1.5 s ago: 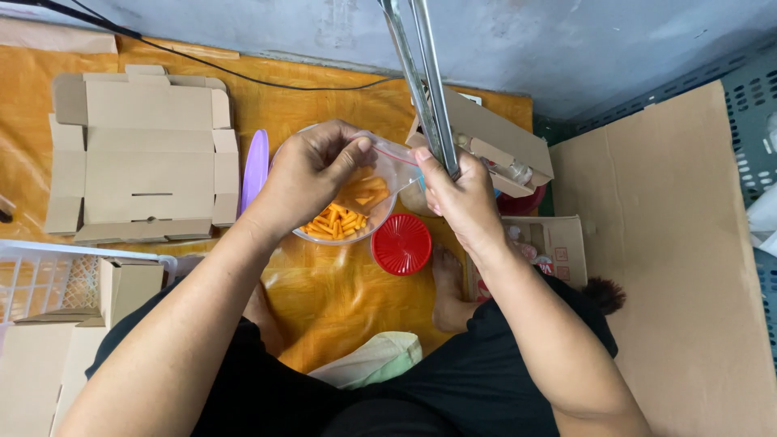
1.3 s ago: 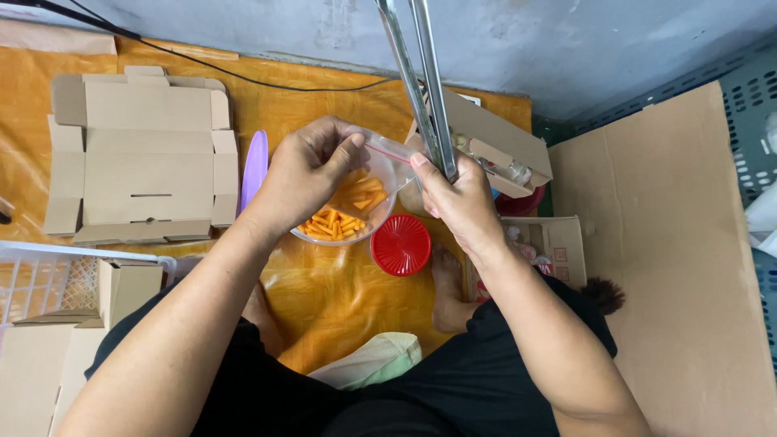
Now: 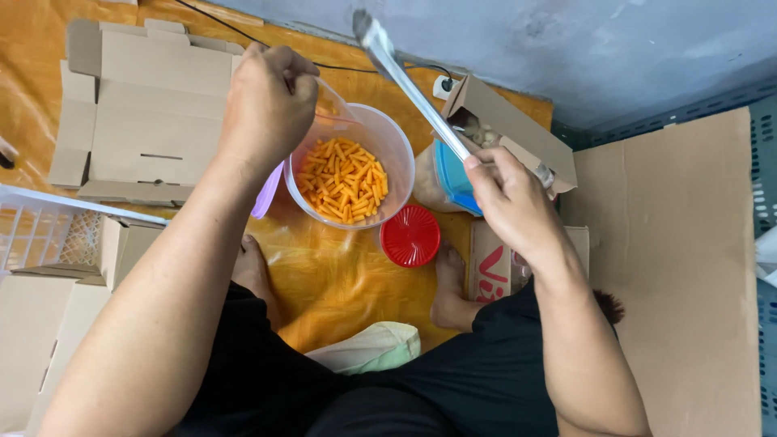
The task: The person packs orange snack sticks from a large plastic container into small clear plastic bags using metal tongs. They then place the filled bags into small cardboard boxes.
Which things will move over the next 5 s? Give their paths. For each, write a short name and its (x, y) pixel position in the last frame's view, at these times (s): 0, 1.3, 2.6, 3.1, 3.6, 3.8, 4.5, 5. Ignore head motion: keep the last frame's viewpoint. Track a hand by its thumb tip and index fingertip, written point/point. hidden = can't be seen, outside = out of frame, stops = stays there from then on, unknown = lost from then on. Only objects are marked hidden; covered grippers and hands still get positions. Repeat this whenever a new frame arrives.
metal tongs: (419, 100) (341, 157) (446, 174) (459, 192) (456, 191) (460, 187) (481, 80) (466, 49)
small clear zip bag: (323, 121) (324, 122) (334, 147) (341, 155) (345, 156) (344, 157) (393, 127) (433, 158)
portion of orange snack sticks: hidden hidden (365, 122) (360, 128) (352, 138) (341, 161) (383, 164) (429, 167)
left hand: (296, 82)/(314, 76) (295, 89)/(307, 82) (314, 105)/(321, 111) (328, 117)/(335, 123) (330, 118)/(336, 128) (327, 118)/(336, 128) (373, 110)/(377, 116) (391, 127)/(397, 124)
right hand: (469, 161)/(466, 169) (364, 167)/(372, 187) (504, 209)/(500, 202) (520, 231)/(518, 213) (508, 235)/(511, 207) (519, 233)/(520, 205) (470, 179)/(479, 150) (454, 148)/(458, 162)

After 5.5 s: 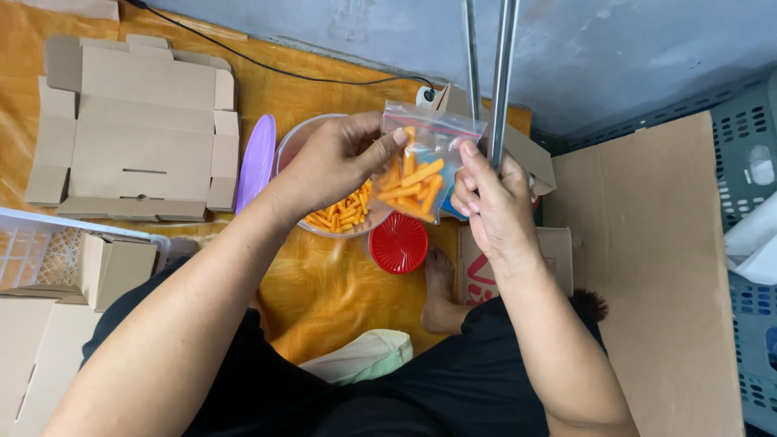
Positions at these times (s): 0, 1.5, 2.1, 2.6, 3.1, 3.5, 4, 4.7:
metal tongs: (488, 42) (555, 62) (736, 121) (748, 139) (740, 131) (726, 124) (717, 121) (702, 117)
small clear zip bag: (420, 163) (461, 164) (484, 214) (507, 182) (517, 156) (508, 146) (521, 159) (514, 190)
portion of orange snack sticks: (410, 185) (457, 181) (487, 219) (511, 187) (520, 158) (512, 143) (527, 158) (516, 190)
left hand: (402, 140)/(405, 150) (400, 132)/(403, 142) (408, 180)/(409, 188) (429, 164)/(431, 171) (447, 148)/(442, 152) (456, 133)/(453, 136) (454, 153)/(452, 155) (451, 205)/(447, 211)
right hand: (464, 142)/(457, 155) (517, 132)/(507, 139) (687, 132)/(668, 131) (704, 146)/(688, 149) (697, 146)/(675, 145) (682, 144)/(664, 143) (674, 142)/(654, 139) (650, 147)/(637, 147)

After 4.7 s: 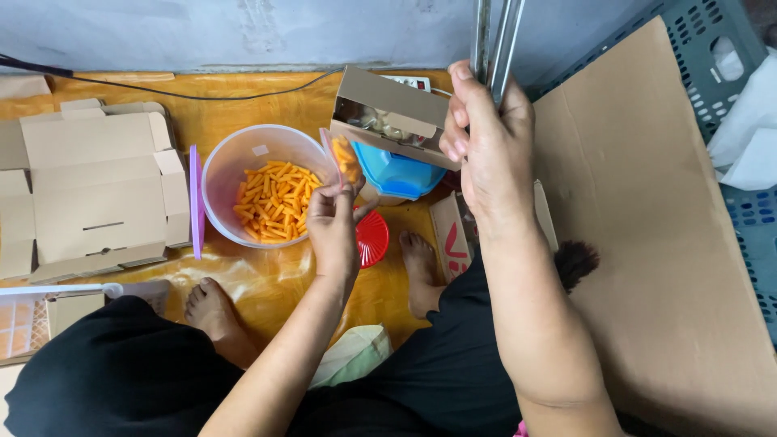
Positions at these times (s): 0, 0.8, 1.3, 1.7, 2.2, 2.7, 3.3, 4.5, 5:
metal tongs: (498, 24) (503, 22) (505, 31) (503, 16) (495, 4) (500, 3) (412, 31) (296, 125) (279, 114)
small clear zip bag: (342, 158) (376, 134) (376, 121) (378, 121) (369, 114) stops
portion of orange snack sticks: (344, 158) (367, 129) (360, 114) stops
round purple lid: (195, 202) (195, 202) (195, 202) (195, 202) (195, 202) (195, 202) (195, 202) (187, 202) (193, 164)
left hand: (346, 188)/(344, 195) (390, 173)/(387, 183) (376, 166)/(374, 153) (399, 161)/(400, 133) (396, 139)/(380, 126) (420, 167)/(397, 138) (395, 187)/(386, 151) (206, 198)/(202, 199) (257, 194)/(255, 190)
right hand: (460, 74)/(452, 78) (464, 79)/(458, 85) (467, 81)/(461, 86) (462, 80)/(459, 87) (459, 81)/(448, 80) (462, 80)/(452, 79) (430, 87)/(413, 101) (343, 174)/(360, 168) (327, 170)/(345, 162)

